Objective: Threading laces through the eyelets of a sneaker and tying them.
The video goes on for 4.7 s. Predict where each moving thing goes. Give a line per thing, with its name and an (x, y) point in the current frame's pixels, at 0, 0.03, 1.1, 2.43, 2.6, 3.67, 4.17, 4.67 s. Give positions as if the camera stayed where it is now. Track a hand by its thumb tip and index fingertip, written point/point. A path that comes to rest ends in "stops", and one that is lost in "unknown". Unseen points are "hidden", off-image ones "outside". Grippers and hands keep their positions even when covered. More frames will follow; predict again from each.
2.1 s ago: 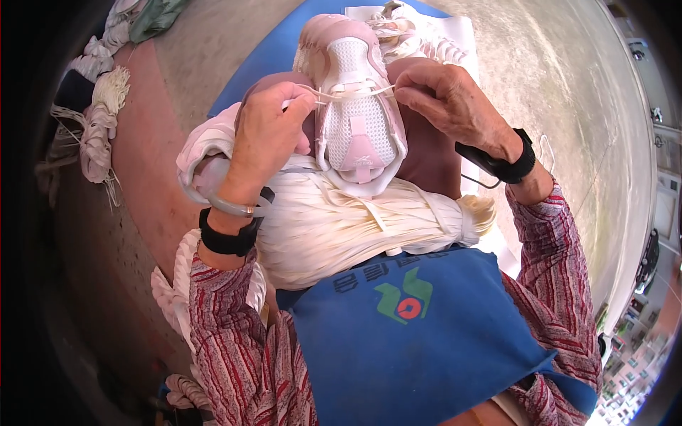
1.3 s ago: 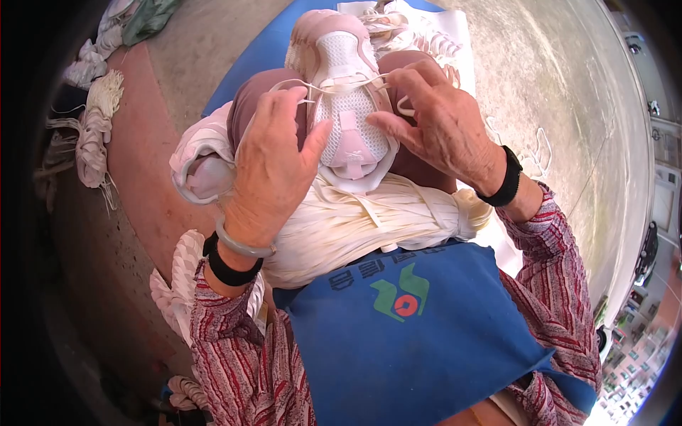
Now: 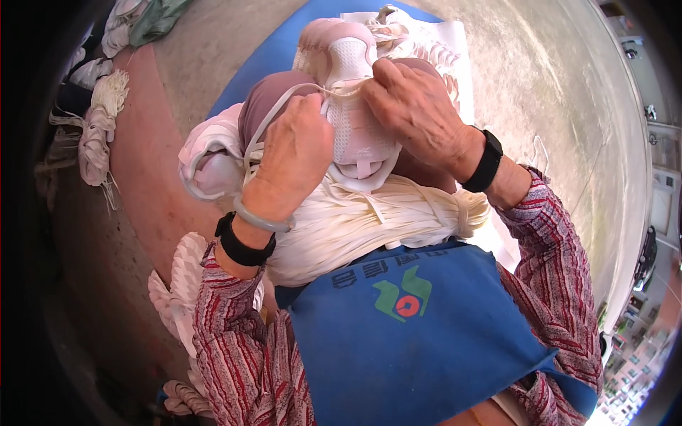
pink and white mesh sneaker: (348, 104) (347, 104) (351, 97) (359, 94) (359, 94) (361, 85) (362, 88) (349, 89)
flat white shoelace: (341, 91) (340, 90) (321, 94) (363, 109) (368, 114) (362, 106) (367, 107) (357, 110)
left hand: (317, 120)/(319, 98) (318, 121)/(319, 100) (323, 111)/(319, 103) (374, 128)/(391, 149) (458, 211)/(458, 208) (333, 96)/(327, 88) (337, 95)/(331, 88) (316, 105)/(312, 120)
right hand: (379, 107)/(379, 97) (378, 107)/(377, 96) (337, 118)/(338, 105) (430, 307)/(425, 297) (443, 139)/(432, 176) (411, 193)/(395, 205) (417, 187)/(404, 202) (422, 211)/(414, 218)

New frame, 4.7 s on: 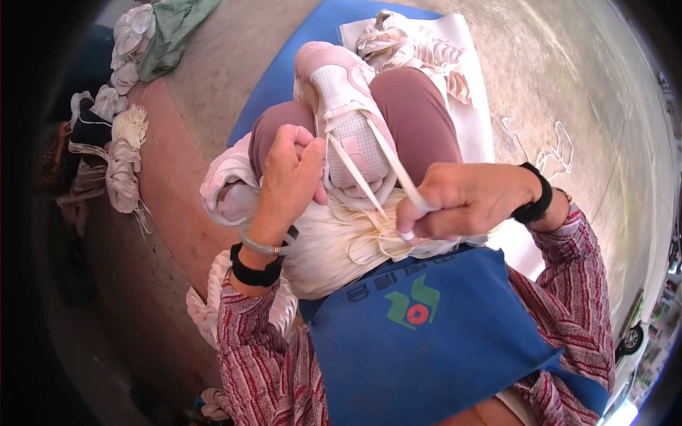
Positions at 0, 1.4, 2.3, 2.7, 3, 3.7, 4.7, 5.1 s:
flat white shoelace: (352, 141) (350, 134) (361, 150) (351, 156) (357, 152) (347, 127) (348, 132) (350, 126)
left hand: (316, 138)/(317, 151) (322, 175)/(323, 162) (397, 222)/(389, 225) (350, 146)/(389, 151) (339, 150)/(354, 167) (150, 252)/(154, 256) (309, 154)/(302, 163) (290, 140)/(289, 137)
right hand: (417, 234)/(412, 240) (367, 102)/(382, 106) (380, 170)/(376, 183) (368, 209)/(381, 216) (402, 193)/(401, 198) (445, 100)/(440, 122) (412, 131)/(401, 122) (436, 118)/(428, 105)

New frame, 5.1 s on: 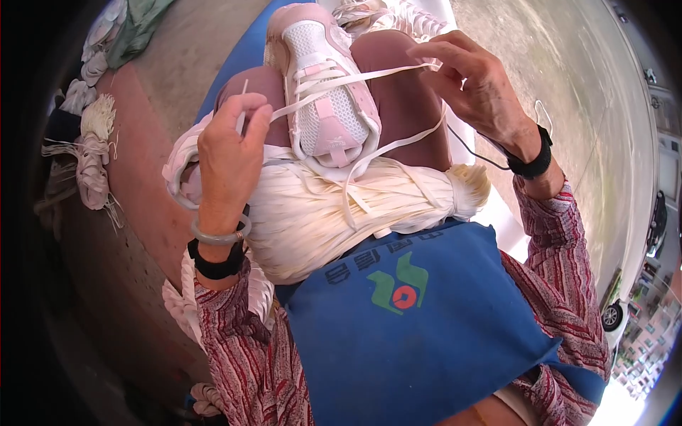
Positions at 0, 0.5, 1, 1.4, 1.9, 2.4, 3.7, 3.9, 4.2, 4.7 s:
pink and white mesh sneaker: (322, 87) (322, 87) (322, 87) (322, 87) (322, 87) (322, 87) (324, 87) (328, 86) (342, 57) (346, 40)
flat white shoelace: (326, 87) (325, 88) (319, 93) (320, 89) (316, 92) (320, 91) (325, 89) (329, 86) (354, 61) (427, 59)
left hand: (256, 107)/(256, 104) (267, 138)/(273, 133) (274, 120)/(275, 119) (275, 107)/(279, 110) (272, 107)/(274, 110) (282, 109)/(283, 113) (290, 122)/(285, 114) (292, 122)/(293, 112) (306, 113)/(319, 87) (330, 90)/(322, 80)
right hand: (424, 80)/(415, 65) (368, 184)/(346, 173) (405, 120)/(389, 111) (417, 106)/(398, 91) (419, 93)/(415, 88) (407, 120)/(398, 110) (369, 103)/(370, 74) (364, 111)/(361, 78) (379, 102)/(377, 86) (347, 90)/(359, 78)

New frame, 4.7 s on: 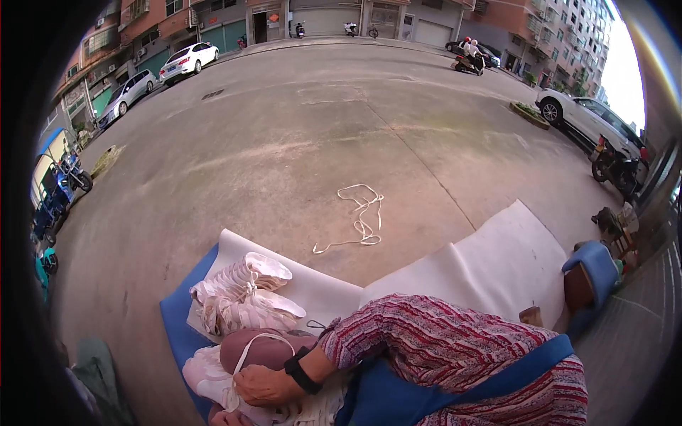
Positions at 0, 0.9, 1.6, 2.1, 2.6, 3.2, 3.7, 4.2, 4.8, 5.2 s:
pink and white mesh sneaker: (222, 381) (235, 400) (236, 402) stops
flat white shoelace: (247, 349) (232, 402) (236, 406) (241, 408) (235, 411) (235, 405) (237, 414) (238, 412) (234, 408) (232, 407)
left hand: (242, 415)/(236, 414) outside/(277, 424) outside/(249, 422) outside outside outside outside outside/(245, 425) (252, 421)/(243, 419) (250, 420)/(241, 416)
right hand: (251, 397)/(247, 386) (254, 391)/(245, 384) (260, 394)/(254, 389) (257, 387)/(251, 385) outside outside (258, 408)/(248, 409) (249, 401)/(247, 400) (249, 403)/(247, 402) (252, 407)/(241, 408)

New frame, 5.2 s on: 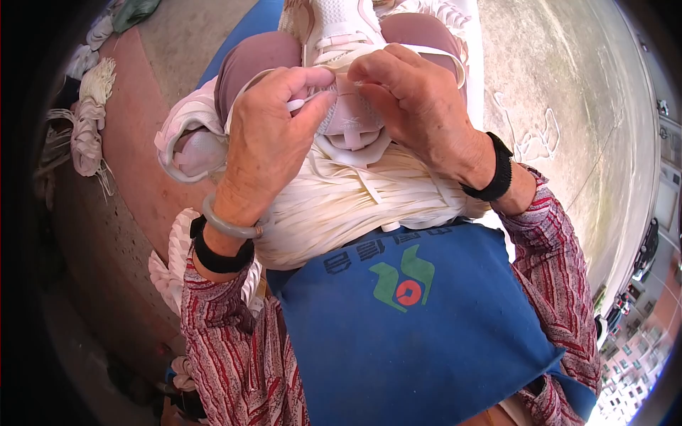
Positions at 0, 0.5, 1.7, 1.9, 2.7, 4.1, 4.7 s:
pink and white mesh sneaker: (343, 60) (345, 59) (362, 61) (362, 61) (349, 62) (346, 55) (346, 55)
flat white shoelace: (341, 61) (341, 63) (364, 75) (328, 96) (349, 63) (312, 95) (293, 105)
left hand: (329, 98)/(325, 80) (332, 97)/(329, 84) (355, 108)/(342, 116) (281, 173)/(275, 177) (329, 107)/(307, 96) (288, 128)/(290, 134) (239, 101)/(263, 81)
right hand: (365, 94)/(356, 77) (357, 83)/(362, 76) (301, 342)/(290, 328) (364, 199)/(341, 186) (392, 67)/(393, 51) (353, 117)/(330, 96) (321, 165)/(309, 151)

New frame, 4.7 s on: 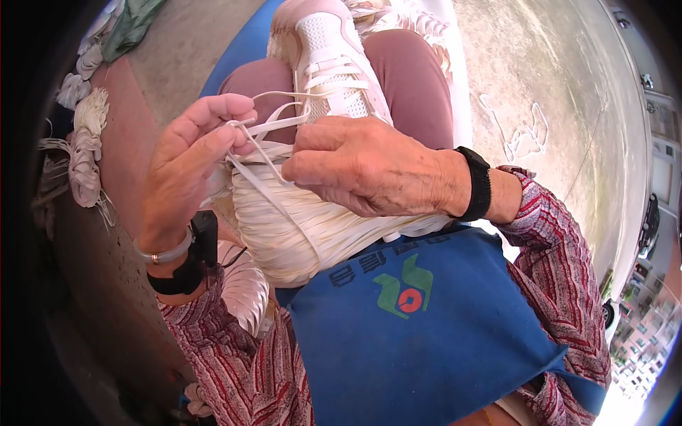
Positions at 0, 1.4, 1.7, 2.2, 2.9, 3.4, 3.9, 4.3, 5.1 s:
pink and white mesh sneaker: (332, 75) (332, 75) (332, 75) (315, 80) (312, 78) (312, 76) (312, 75) (313, 77) (306, 78)
flat white shoelace: (279, 128) (313, 85) (308, 93) (307, 89) (304, 87) (306, 81) (306, 80) (306, 79) (282, 98)
left hand: (227, 128)/(248, 106) (292, 109)/(287, 106) (293, 115)/(289, 111) (295, 120)/(294, 110) (296, 114)/(294, 110) (301, 108)/(296, 100) (299, 105)/(293, 98) (300, 104)/(291, 96) (287, 157)/(264, 138)
right hand: (312, 185)/(299, 172) (266, 222)/(268, 214) (310, 225)/(294, 218) (340, 106)/(339, 96) (334, 105)/(331, 94) (333, 101)/(326, 91) (332, 99)/(330, 90) (331, 104)/(341, 99) (329, 88)/(321, 84)

